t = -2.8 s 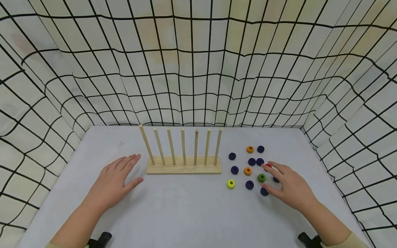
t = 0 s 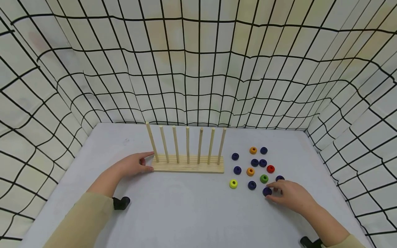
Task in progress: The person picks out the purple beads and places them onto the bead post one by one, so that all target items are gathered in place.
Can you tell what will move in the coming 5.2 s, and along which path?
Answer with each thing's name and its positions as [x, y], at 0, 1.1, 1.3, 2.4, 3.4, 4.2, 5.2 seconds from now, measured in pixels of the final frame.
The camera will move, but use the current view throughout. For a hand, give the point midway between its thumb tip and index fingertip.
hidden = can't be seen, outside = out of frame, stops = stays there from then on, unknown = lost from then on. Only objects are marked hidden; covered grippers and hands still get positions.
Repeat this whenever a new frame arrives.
purple bead: [267, 192] [267, 191] [267, 190] [266, 186] [260, 178] [252, 168] [246, 156]
right hand: [258, 194] [258, 193] [259, 192] [258, 188] [251, 179] [245, 169] [239, 157]

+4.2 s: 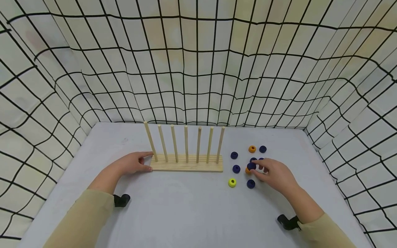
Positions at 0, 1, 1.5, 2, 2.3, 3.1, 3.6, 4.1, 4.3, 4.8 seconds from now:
purple bead: [251, 167] [246, 154] [241, 146] [236, 136] [235, 128] [229, 125] [226, 126] [226, 127] [227, 127] [222, 156]
right hand: [244, 168] [238, 156] [232, 148] [228, 138] [225, 131] [218, 127] stops

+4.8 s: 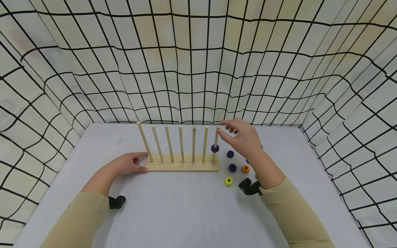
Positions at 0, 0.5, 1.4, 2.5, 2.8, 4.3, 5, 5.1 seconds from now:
purple bead: [247, 180] [247, 180] [247, 180] [247, 180] [247, 180] [246, 181] [244, 173] [244, 173]
right hand: [211, 128] [213, 128] [221, 138] [236, 168] [238, 174] [239, 182] [237, 175] [236, 174]

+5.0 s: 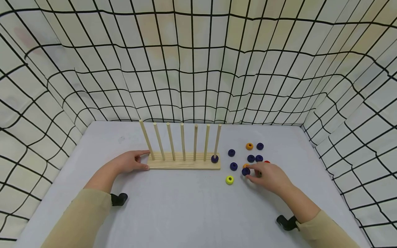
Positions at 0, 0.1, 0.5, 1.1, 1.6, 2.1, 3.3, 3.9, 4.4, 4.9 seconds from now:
purple bead: [246, 172] [245, 171] [242, 167] [240, 160] [237, 153] [233, 147] [229, 128] [223, 124] [221, 124] [219, 125]
right hand: [238, 173] [237, 172] [234, 169] [232, 162] [230, 154] [225, 148] [222, 129] [216, 126] [214, 125] [212, 126]

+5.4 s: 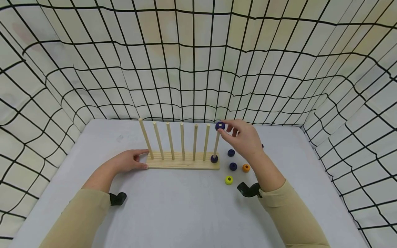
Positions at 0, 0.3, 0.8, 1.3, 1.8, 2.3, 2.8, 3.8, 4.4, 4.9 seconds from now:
purple bead: [220, 126] [220, 126] [214, 156] stops
right hand: [212, 127] [212, 127] [213, 126] [214, 126] [218, 127] [221, 132] [224, 139] [228, 155] [226, 163] [225, 166]

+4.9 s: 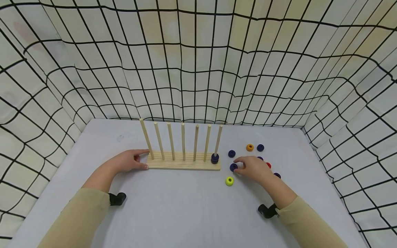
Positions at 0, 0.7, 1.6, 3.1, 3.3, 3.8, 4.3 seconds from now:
purple bead: [233, 167] [234, 167] [235, 159] [234, 138] [233, 137] [230, 131] [228, 125]
right hand: [226, 167] [226, 168] [227, 160] [225, 140] [225, 138] [222, 132] [221, 126]

